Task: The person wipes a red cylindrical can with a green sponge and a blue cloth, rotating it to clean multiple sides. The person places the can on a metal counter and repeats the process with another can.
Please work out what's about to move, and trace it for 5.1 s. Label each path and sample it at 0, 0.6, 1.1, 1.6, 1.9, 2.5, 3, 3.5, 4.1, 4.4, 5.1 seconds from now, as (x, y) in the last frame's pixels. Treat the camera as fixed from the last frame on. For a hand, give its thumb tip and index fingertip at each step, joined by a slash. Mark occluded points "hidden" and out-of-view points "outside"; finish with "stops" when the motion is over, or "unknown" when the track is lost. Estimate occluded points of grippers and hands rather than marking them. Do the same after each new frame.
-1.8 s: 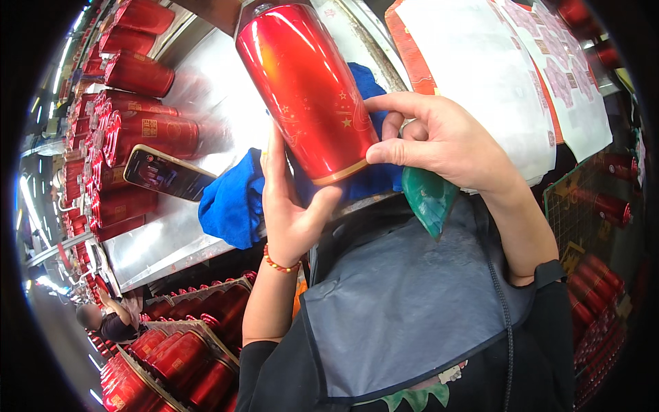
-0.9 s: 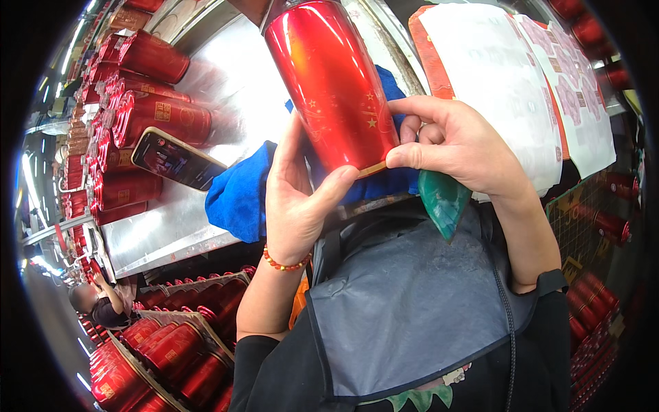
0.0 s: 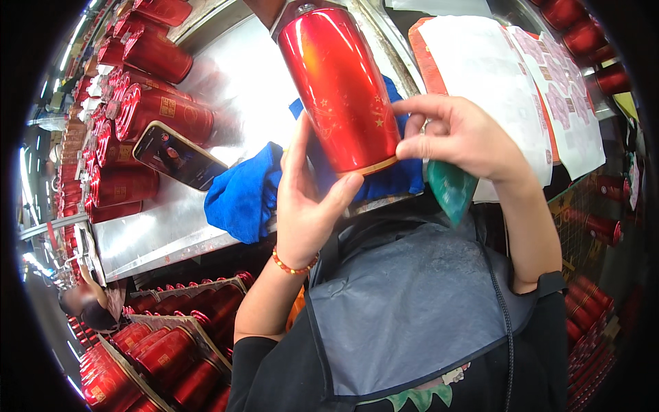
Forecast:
red bottle with gold lettering: (339, 91) (340, 95) (328, 87) (330, 83) (344, 81) (339, 89) (339, 88) (333, 76) (341, 88) (340, 87) (339, 92)
green flat scraper: (452, 190) (371, 79) (325, 91) (328, 92) (360, 75) (405, 85) (415, 63) (407, 73) (423, 108) (420, 112) (421, 117)
left hand: (358, 175)/(305, 112) (345, 197)/(359, 182) (341, 194)/(339, 174) (352, 197)/(345, 170) (359, 192)/(361, 165) (375, 210)/(374, 183) (372, 212)/(375, 184) (393, 174)/(404, 143) (347, 195)/(352, 180) (371, 194)/(388, 176) (368, 168)/(299, 106)
right hand: (398, 146)/(389, 112) (310, 61)/(316, 61) (279, 83)/(326, 62) (290, 87)/(317, 52) (310, 69)/(320, 57) (325, 77)/(348, 36) (331, 58)/(340, 46) (324, 53)/(342, 20) (351, 87)/(343, 59) (345, 94)/(344, 58) (344, 97)/(343, 59)

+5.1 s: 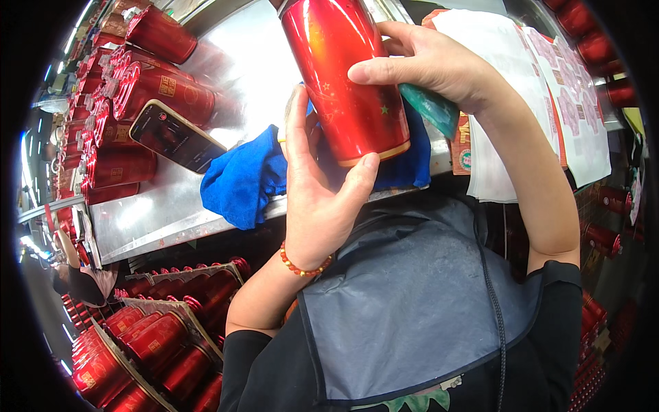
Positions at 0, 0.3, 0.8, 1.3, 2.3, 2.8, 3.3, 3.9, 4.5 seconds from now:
green flat scraper: (430, 108) (431, 108) (437, 61) (406, 76) (465, 95) (407, 200) (470, 77) (396, 75) (496, 82)
left hand: (373, 157)/(303, 89) (365, 150)/(300, 85) (349, 193)/(341, 157) (349, 189)/(372, 174) (289, 62)/(294, 50) (318, 18)/(327, 35) (353, 177)/(366, 152) (371, 185)/(385, 171) (375, 154)/(325, 81)
right hand: (351, 82)/(352, 45) (351, 82)/(352, 43) (365, 28)/(363, 33) (316, 60)/(346, 26) (439, 28)/(413, 55) (432, 192)/(419, 192) (433, 22)/(425, 60) (305, 63)/(335, 52) (445, 10)/(425, 35)

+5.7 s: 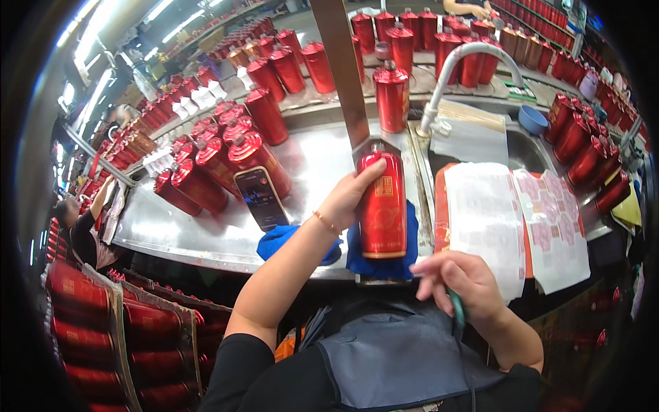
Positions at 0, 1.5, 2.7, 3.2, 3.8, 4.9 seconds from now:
red bottle with gold lettering: (381, 203) (361, 88) (355, 103) stops
red bottle with gold lettering: (267, 116) (267, 116) (274, 118) (237, 75) (400, 222) (375, 212)
green flat scraper: (456, 308) (517, 280) (515, 302) (490, 224) (445, 254) (567, 230)
left hand: (381, 161)/(388, 174) (375, 91)/(332, 76) (283, 104)/(261, 93) (207, 49)/(207, 27) (364, 175)/(386, 176) (387, 283)/(354, 215)
right hand: (443, 260)/(412, 268) (521, 237)/(500, 245) (516, 259)/(499, 268) (464, 180)/(443, 175) (398, 223)/(402, 217) (553, 199)/(553, 201)

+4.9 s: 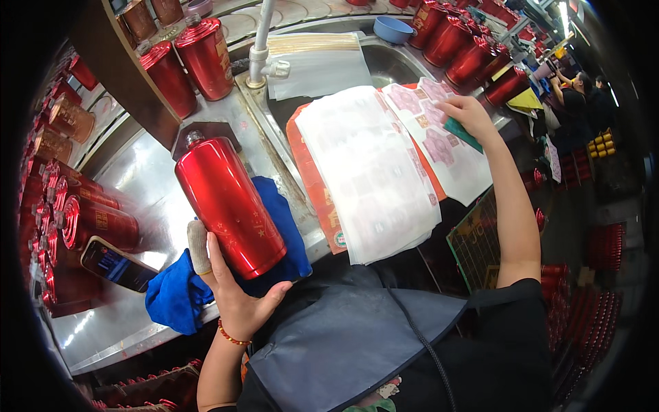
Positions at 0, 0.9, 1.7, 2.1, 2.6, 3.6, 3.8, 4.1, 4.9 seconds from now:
red bottle with gold lettering: (230, 208) (242, 220) (222, 213) (222, 213) (222, 213) (227, 212) stops
green flat scraper: (463, 134) (378, 69) (366, 125) (457, 270) (395, 285) (354, 260) (348, 263) stops
thin gold decal strip: hidden (333, 54) (338, 132) (346, 289) (318, 240) (282, 253) (274, 259) (280, 256) (281, 256)
left hand: (286, 281)/(206, 234) (278, 281)/(213, 245) (267, 301)/(179, 242) (330, 333)/(331, 292) (316, 287)/(311, 275) (274, 253)/(207, 206) (271, 263)/(201, 215) (267, 264)/(208, 221) (269, 263)/(213, 222)
right hand: (438, 106)/(437, 108) (361, 54)/(366, 56) (316, 93)/(322, 90) (421, 232)/(405, 230) (365, 251)/(333, 214) (302, 247)/(308, 247) (296, 250)/(301, 249) stops

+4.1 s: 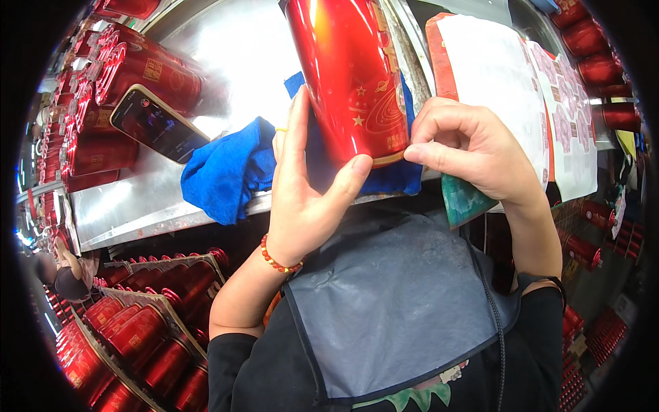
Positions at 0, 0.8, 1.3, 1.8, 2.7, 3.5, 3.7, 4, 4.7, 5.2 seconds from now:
left hand: (364, 163)/(302, 90) (366, 163)/(309, 93) (329, 152)/(309, 97) (367, 162)/(312, 94) (340, 197)/(355, 180) (368, 160)/(347, 96) (370, 163)/(325, 99) (352, 187)/(345, 157) (368, 162)/(319, 101) (363, 185)/(367, 157)

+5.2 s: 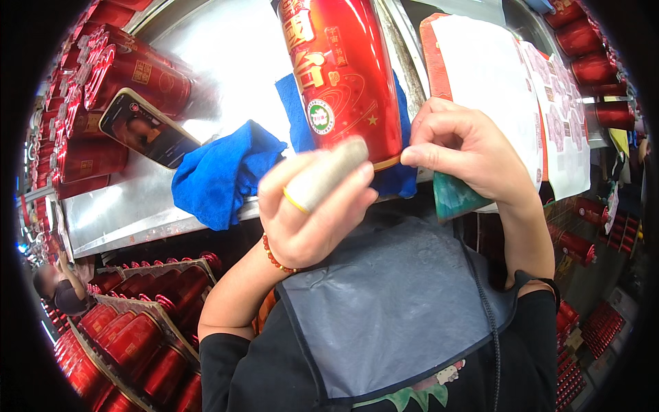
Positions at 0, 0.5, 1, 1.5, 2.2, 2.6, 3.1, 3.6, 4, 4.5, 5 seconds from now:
thin gold decal strip: (384, 164) (375, 166) (375, 168) (379, 166) (368, 168) (385, 164) (366, 169) (362, 169) (378, 166) (368, 169) (364, 169)
left hand: (357, 188)/(362, 161) (355, 157)/(320, 89) (340, 198)/(350, 174) (378, 168)/(376, 118) (357, 176)/(300, 102) (366, 162)/(296, 88) (381, 178)/(296, 86) (367, 172)/(296, 81) (361, 165)/(294, 83) (380, 165)/(320, 71) (359, 178)/(290, 92)
right hand: (407, 160)/(416, 161) (423, 154)/(431, 157) (405, 158)/(412, 159) (412, 159)/(419, 160) (410, 158)/(418, 159) (419, 156)/(426, 157) (405, 150)/(414, 154) (395, 160)/(408, 161) (396, 157)/(410, 159) (404, 162)/(412, 163) (410, 148)/(412, 143)

